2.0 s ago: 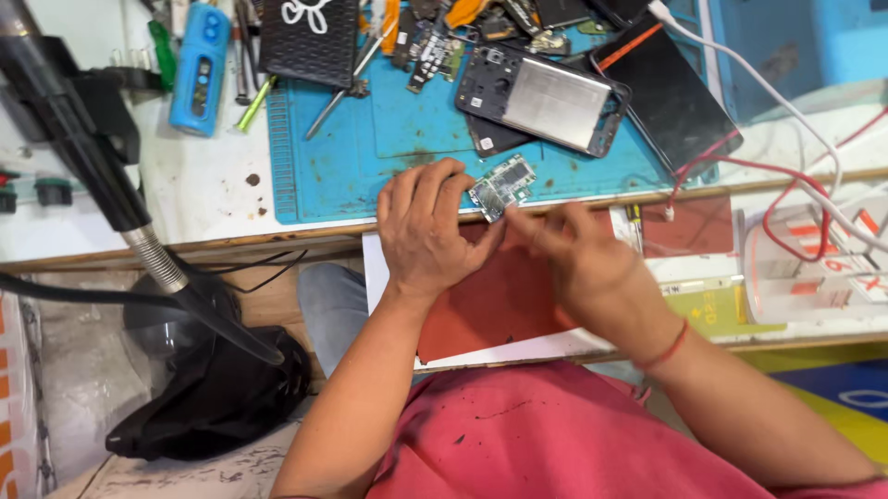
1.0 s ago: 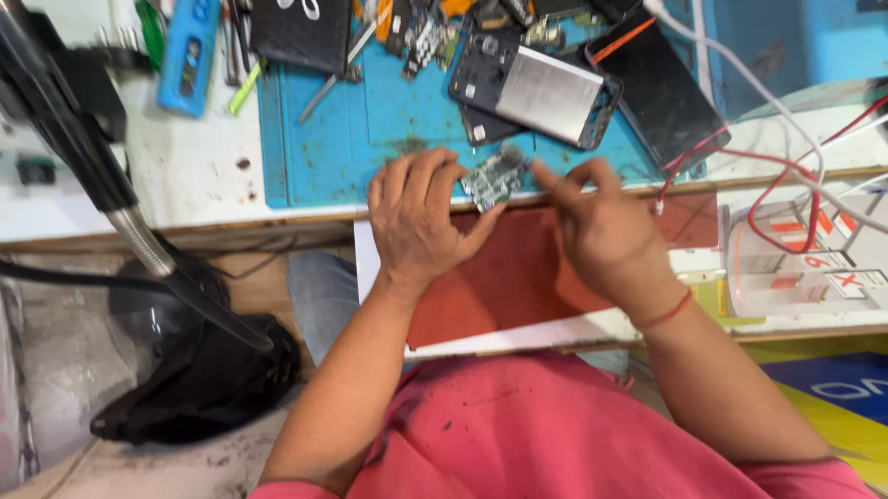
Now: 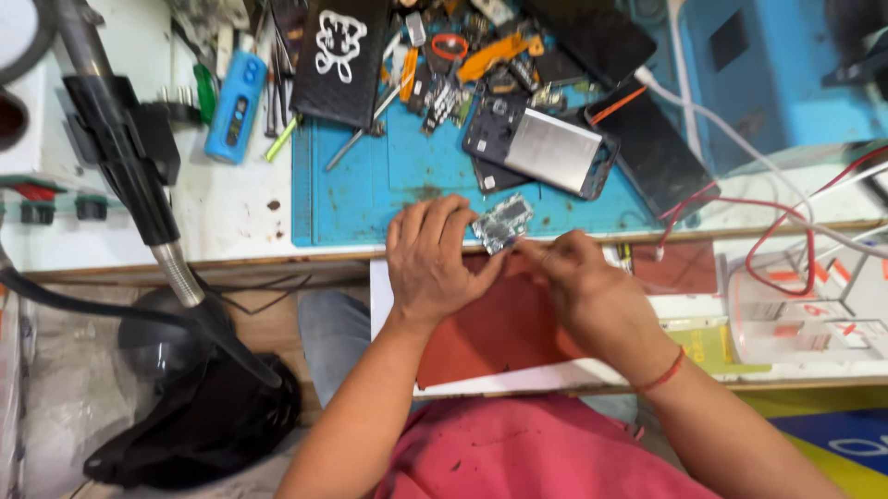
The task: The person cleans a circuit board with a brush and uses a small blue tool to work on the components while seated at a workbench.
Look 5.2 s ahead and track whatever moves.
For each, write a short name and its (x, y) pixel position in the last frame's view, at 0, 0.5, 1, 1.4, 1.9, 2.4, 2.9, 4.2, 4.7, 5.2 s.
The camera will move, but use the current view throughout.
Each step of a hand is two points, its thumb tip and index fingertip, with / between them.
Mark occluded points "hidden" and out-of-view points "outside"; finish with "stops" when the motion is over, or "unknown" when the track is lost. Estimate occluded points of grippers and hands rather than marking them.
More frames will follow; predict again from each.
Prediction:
purple toothbrush: (522, 248) (543, 226) (542, 211) (523, 230) (516, 244) (528, 246) (509, 257) (540, 228) (543, 215) (550, 221)
right hand: (552, 276)/(521, 242) (541, 273)/(524, 234) (551, 255)/(532, 212) (534, 263)/(513, 226) (536, 274)/(513, 240) (554, 278)/(523, 236) (553, 285)/(514, 245) (556, 271)/(524, 235) (560, 269)/(530, 227) (562, 266)/(535, 228)

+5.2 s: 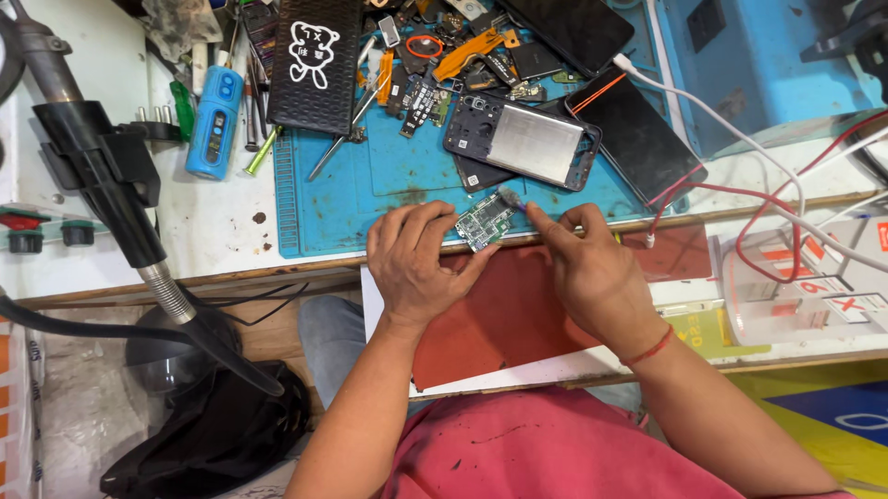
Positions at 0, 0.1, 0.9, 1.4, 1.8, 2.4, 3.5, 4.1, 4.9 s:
purple toothbrush: (533, 215) (522, 235) (527, 232) (502, 242) (516, 234) (537, 203) (503, 236) (528, 211) (524, 228)
right hand: (549, 260)/(518, 223) (550, 272)/(515, 230) (555, 271)/(527, 226) (542, 274)/(506, 232) (551, 254)/(514, 221) (579, 220)/(528, 201) (553, 255)/(504, 219) (545, 265)/(516, 220) (543, 266)/(504, 228)

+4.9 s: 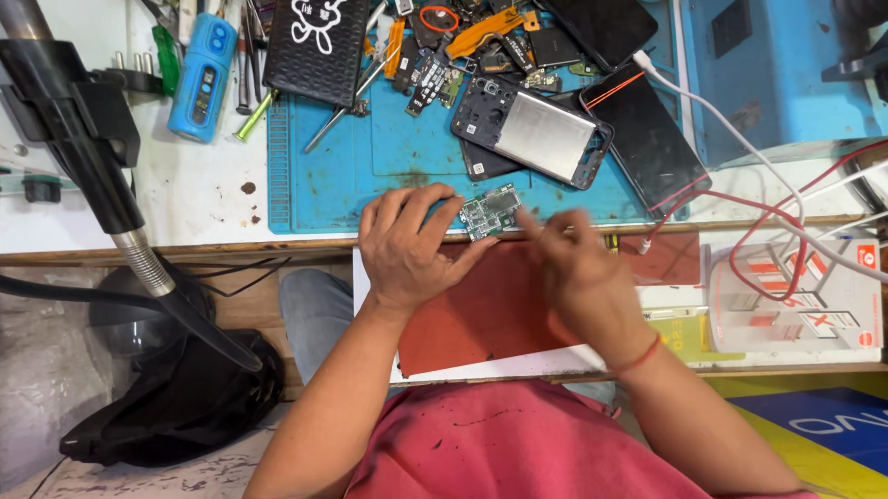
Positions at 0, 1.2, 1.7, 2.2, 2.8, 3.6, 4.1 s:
purple toothbrush: (530, 225) (520, 212) (494, 216) (512, 240) (511, 216) (523, 220) (526, 223)
right hand: (546, 264)/(510, 223) (524, 259)/(505, 216) (510, 262)/(497, 219) (531, 267)/(506, 229) (534, 248)/(507, 216) stops

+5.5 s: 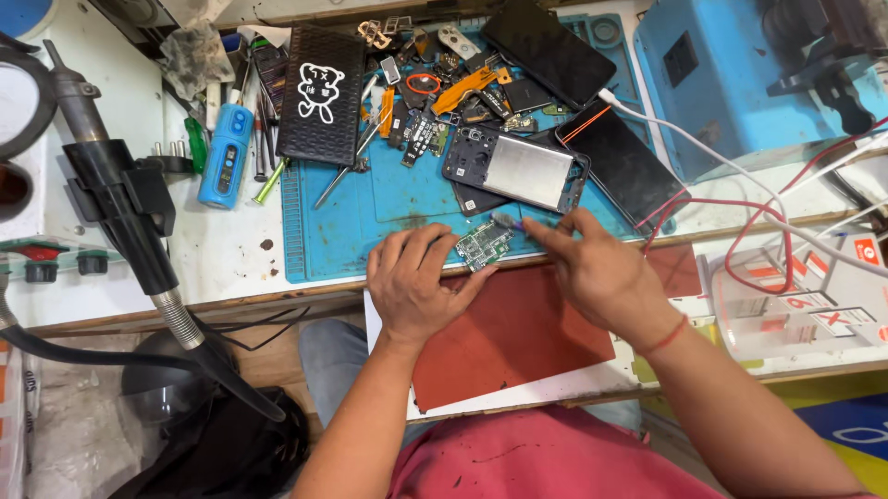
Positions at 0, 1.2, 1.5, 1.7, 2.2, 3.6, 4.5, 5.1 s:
purple toothbrush: (530, 229) (504, 245) (509, 248) (499, 255) (497, 261) (512, 253) (512, 240) (496, 258)
right hand: (547, 267)/(517, 233) (521, 279)/(502, 242) (524, 286)/(504, 248) (520, 287)/(490, 254) (521, 291)/(497, 249) (528, 281)/(509, 238) (524, 275)/(499, 240) (519, 287)/(494, 245)

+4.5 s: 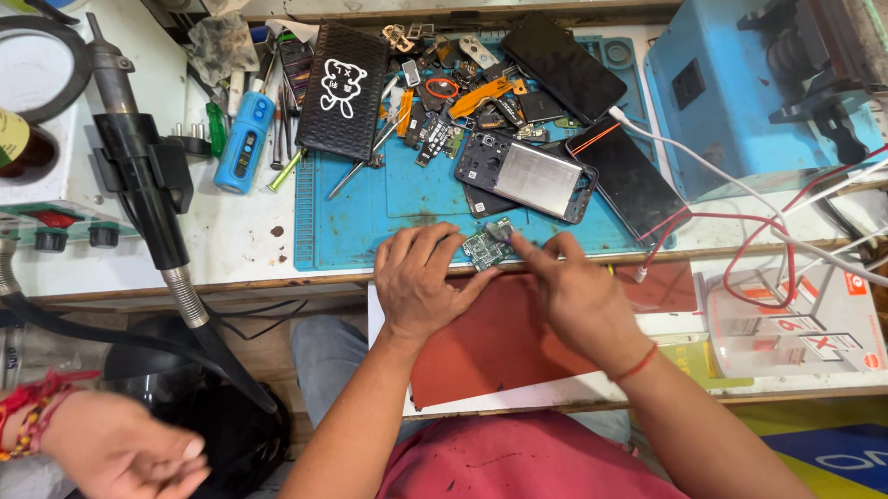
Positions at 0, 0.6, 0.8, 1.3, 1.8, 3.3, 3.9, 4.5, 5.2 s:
small green circuit board: (488, 245) (493, 240) (491, 242) (493, 239) (491, 232) (514, 250) stops
purple toothbrush: (522, 244) (505, 261) (499, 245) (547, 294) (524, 289) (476, 285) (472, 273) (458, 266) (462, 264)
left hand: (491, 268)/(461, 237) (493, 267)/(461, 235) (494, 267)/(460, 235) (504, 269)/(462, 232) (528, 342)/(513, 288) (464, 295)/(455, 299) (470, 288)/(458, 290) (456, 283)/(442, 292) (463, 280)/(446, 286)
right hand: (531, 279)/(509, 243) (526, 291)/(503, 249) (514, 279)/(496, 239) (560, 316)/(545, 277) (536, 306)/(532, 286) (526, 269)/(528, 223) stops

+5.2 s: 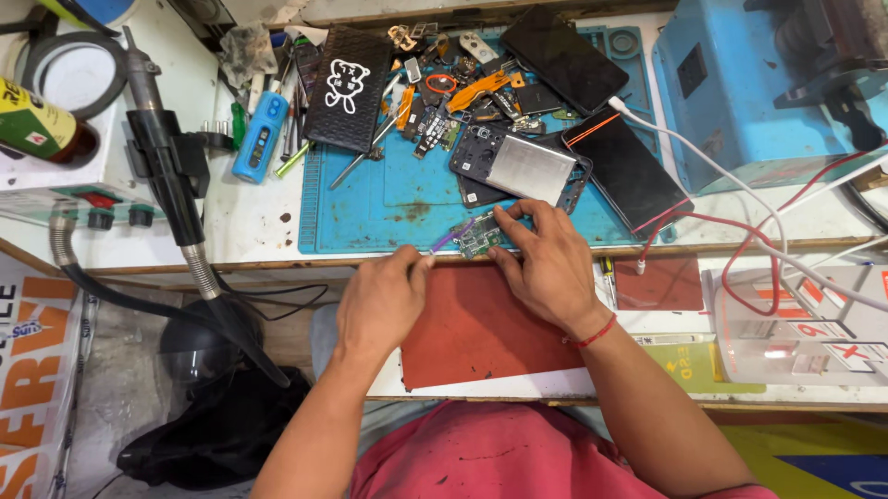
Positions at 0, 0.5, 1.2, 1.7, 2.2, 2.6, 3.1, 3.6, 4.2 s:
purple toothbrush: (433, 251) (431, 253) (433, 250) (437, 257) (450, 262) (431, 249) (450, 250) (453, 251) (436, 252)

